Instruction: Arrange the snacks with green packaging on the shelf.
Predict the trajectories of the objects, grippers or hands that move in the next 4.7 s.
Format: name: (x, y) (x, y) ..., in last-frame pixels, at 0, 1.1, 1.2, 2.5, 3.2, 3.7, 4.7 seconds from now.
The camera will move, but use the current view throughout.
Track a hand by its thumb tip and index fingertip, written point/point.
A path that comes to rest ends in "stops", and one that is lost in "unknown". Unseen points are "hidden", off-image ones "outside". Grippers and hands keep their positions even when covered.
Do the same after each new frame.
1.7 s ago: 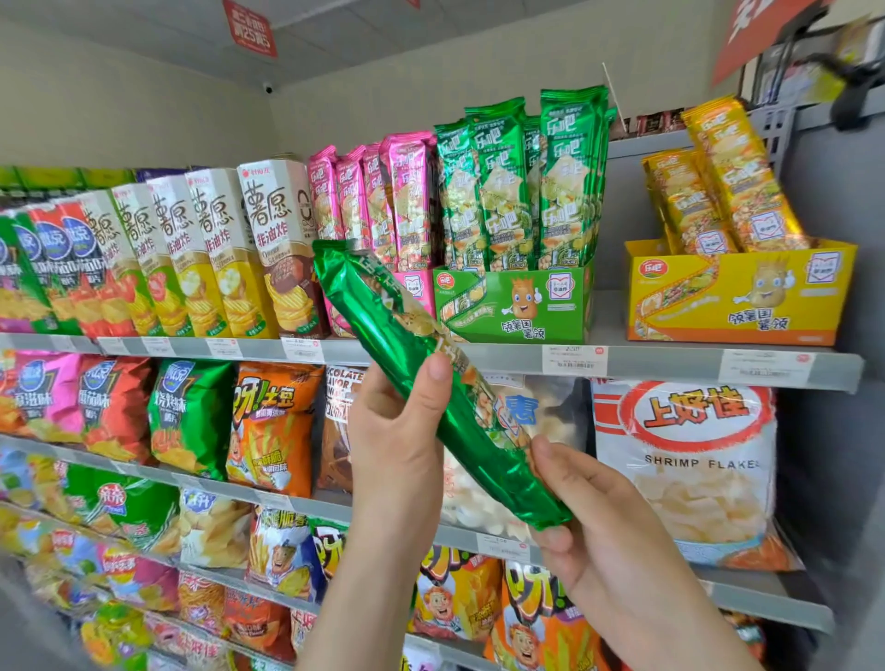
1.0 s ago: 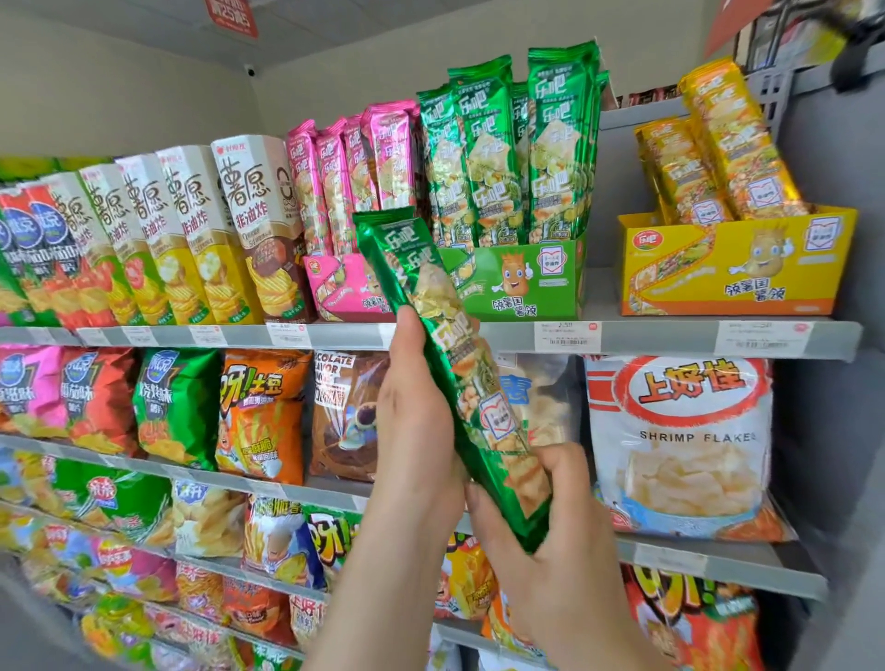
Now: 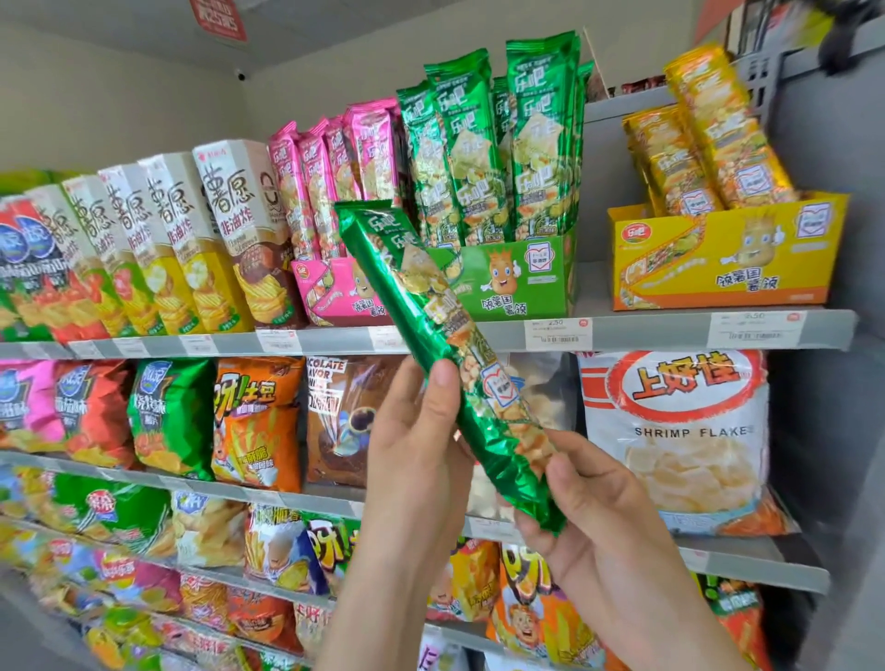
long green snack packet: (451, 362) (474, 370) (471, 356) outside (488, 119) hidden hidden
left hand: (452, 360)/(466, 335) (428, 376)/(466, 362) (464, 384)/(464, 342) (433, 114)/(459, 75) (488, 126)/(451, 83) (512, 111)/(495, 81) (517, 101)/(553, 56)
right hand: (553, 501)/(507, 446) (448, 301)/(486, 169) (444, 269)/(479, 139) outside (459, 39)/(471, 18) outside/(519, 5) (508, 93)/(521, 79)

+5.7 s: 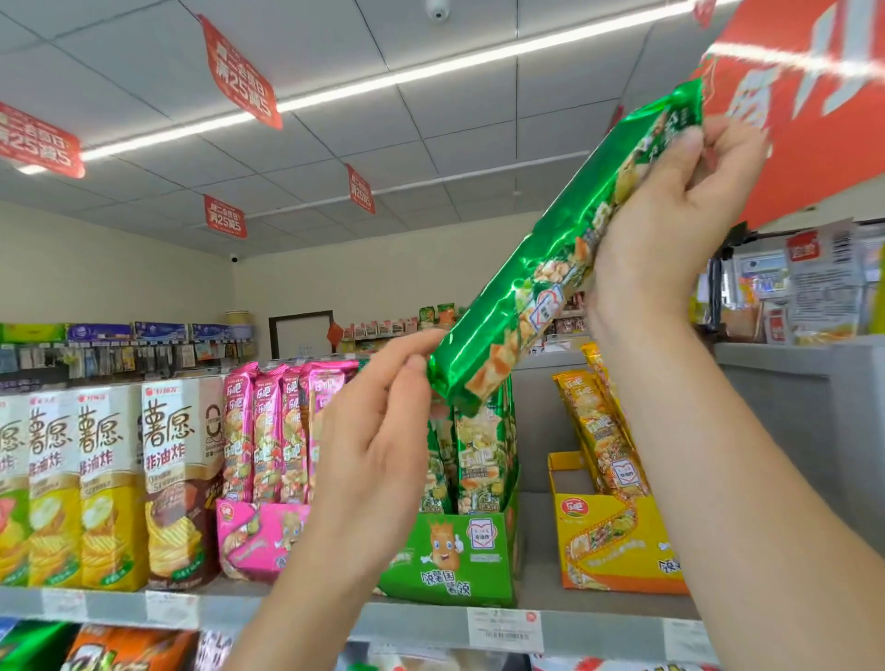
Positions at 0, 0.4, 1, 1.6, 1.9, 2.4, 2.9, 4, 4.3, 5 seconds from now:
long green snack packet: (564, 246) (522, 363) (553, 599) outside outside outside outside outside outside outside
left hand: (419, 355)/(470, 347) (504, 517)/(495, 456) (563, 663)/(554, 621) (416, 574)/(427, 576) (415, 569)/(418, 528) (363, 548)/(415, 541) (419, 566)/(436, 554) (413, 550)/(444, 553) (410, 557)/(430, 558) (410, 477)/(393, 456)
right hand: (686, 150)/(679, 142) (600, 229)/(573, 216) (551, 505)/(539, 445) outside outside outside outside outside outside outside

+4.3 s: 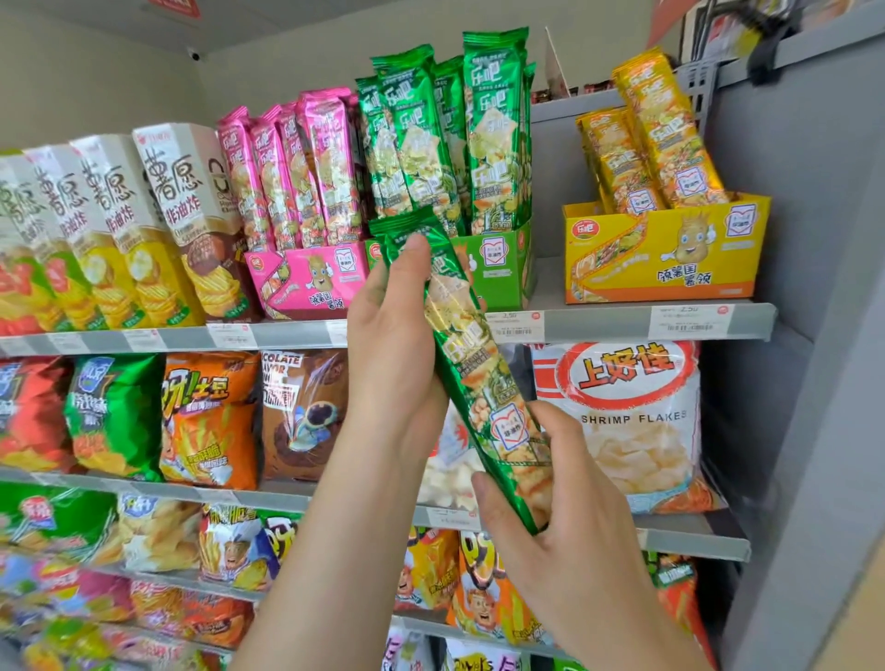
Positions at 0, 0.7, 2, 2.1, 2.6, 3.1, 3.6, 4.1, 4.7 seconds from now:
long green snack packet: (473, 367) (467, 317) outside outside (453, 39) hidden hidden hidden hidden
long green snack packet: hidden hidden hidden hidden hidden hidden hidden (473, 52) outside
left hand: (427, 243)/(445, 248) (421, 145)/(404, 169) (467, 101)/(494, 41) (467, 104)/(489, 35) (429, 147)/(448, 58) (464, 132)/(471, 27) (455, 112)/(462, 61) (471, 112)/(487, 56) (458, 44)/outside
right hand: (466, 485)/(500, 408) (472, 456)/(498, 352) unknown

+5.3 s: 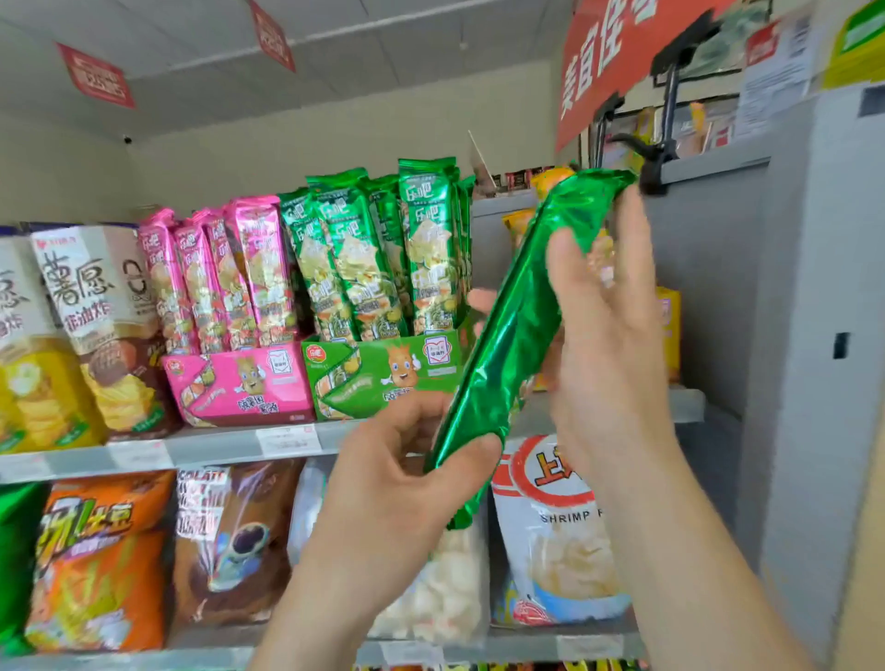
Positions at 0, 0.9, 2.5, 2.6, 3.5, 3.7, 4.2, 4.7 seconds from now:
long green snack packet: (519, 339) (521, 528) (484, 503) (485, 509) (463, 456) (447, 433) (427, 333) (484, 24)
left hand: (508, 452)/(500, 416) (495, 454)/(508, 457) unknown
right hand: (561, 228)/(595, 175) (567, 620)/(517, 538) (579, 607)/(522, 588) (562, 622)/(533, 591) (514, 613)/(539, 489) (486, 597)/(521, 471) (420, 405)/(441, 292) outside

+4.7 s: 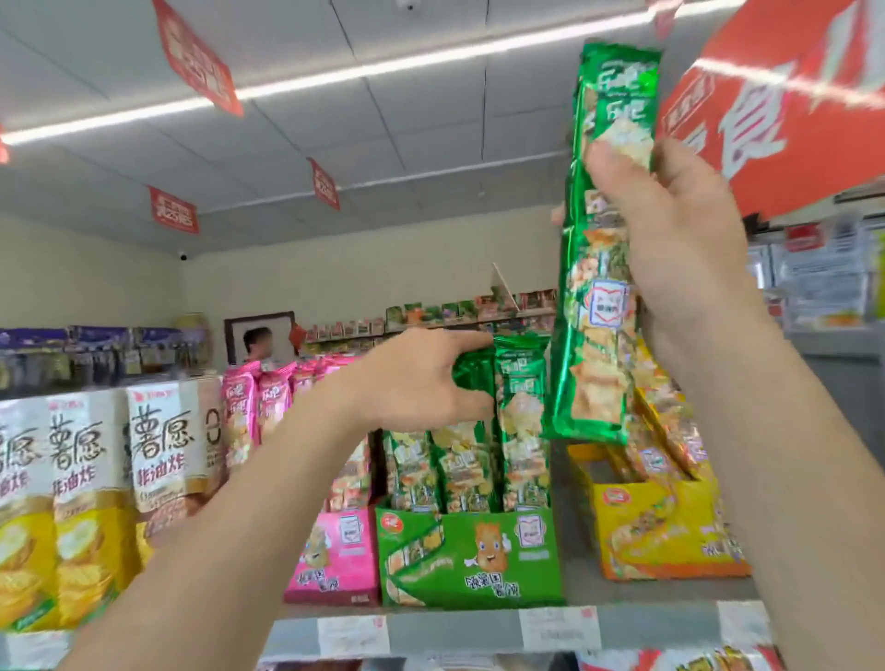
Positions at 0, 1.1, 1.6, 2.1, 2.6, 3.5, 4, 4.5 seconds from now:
long green snack packet: (603, 246) (474, 373) hidden hidden hidden hidden hidden hidden
long green snack packet: (411, 454) (411, 454) (411, 454) (411, 454) (417, 445) (464, 436) (411, 500) (345, 579)
long green snack packet: (465, 450) (465, 450) (465, 450) (465, 439) (518, 427) (532, 424) stops
green cardboard display box: (469, 558) (469, 558) (469, 558) (469, 558) (495, 546) (502, 537) stops
left hand: (492, 408)/(490, 338) (473, 377)/(479, 339) (508, 374)/(493, 352) (477, 418)/(498, 356) (441, 401)/(473, 362) (471, 379)/(477, 344) unknown
right hand: (589, 145)/(583, 147) (467, 328)/(468, 324) (464, 300)/(466, 349) (426, 402)/(457, 354) (508, 399)/(477, 343) (495, 360)/(488, 306) (436, 569)/(469, 439) outside/(393, 599)

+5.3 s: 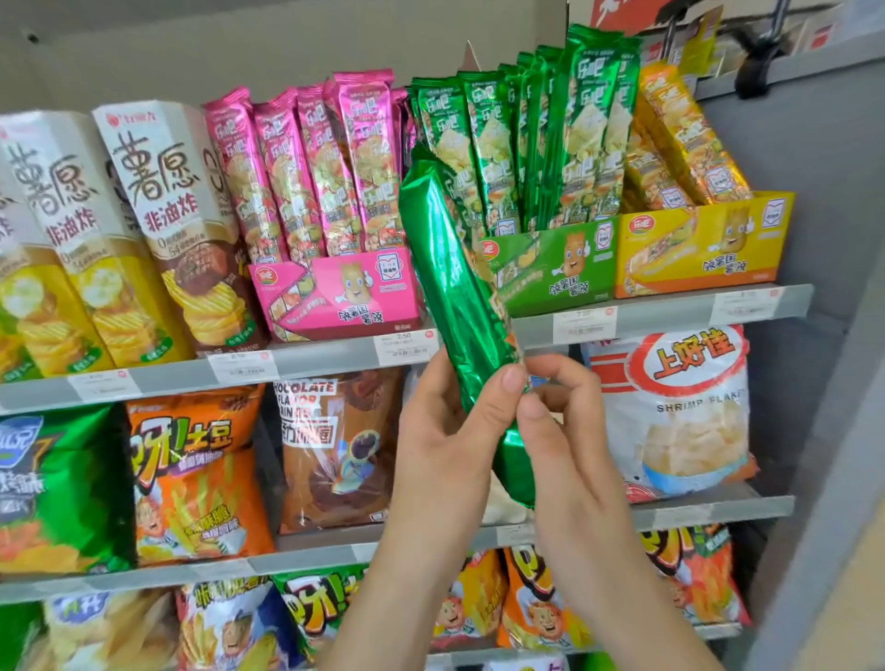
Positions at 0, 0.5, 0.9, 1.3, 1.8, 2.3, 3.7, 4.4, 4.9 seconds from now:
long green snack packet: (467, 325) (633, 372) (730, 383) (752, 361) (672, 329) (580, 343) (579, 305) (501, 113) (524, 97)
left hand: (518, 380)/(520, 355) (635, 448)/(611, 407) (694, 501)/(678, 419) (656, 530)/(662, 407) (644, 475)/(611, 414) (588, 363)/(567, 337) (544, 221)/(537, 211) (488, 59)/(442, 5) (543, 81)/outside
right hand: (535, 409)/(513, 369) (597, 417)/(573, 396) (715, 366)/(658, 354) (748, 309)/(644, 312) (662, 292)/(613, 278) (583, 349)/(562, 325) (622, 363)/(546, 431) (532, 283)/(539, 272) (546, 246)/(544, 232)

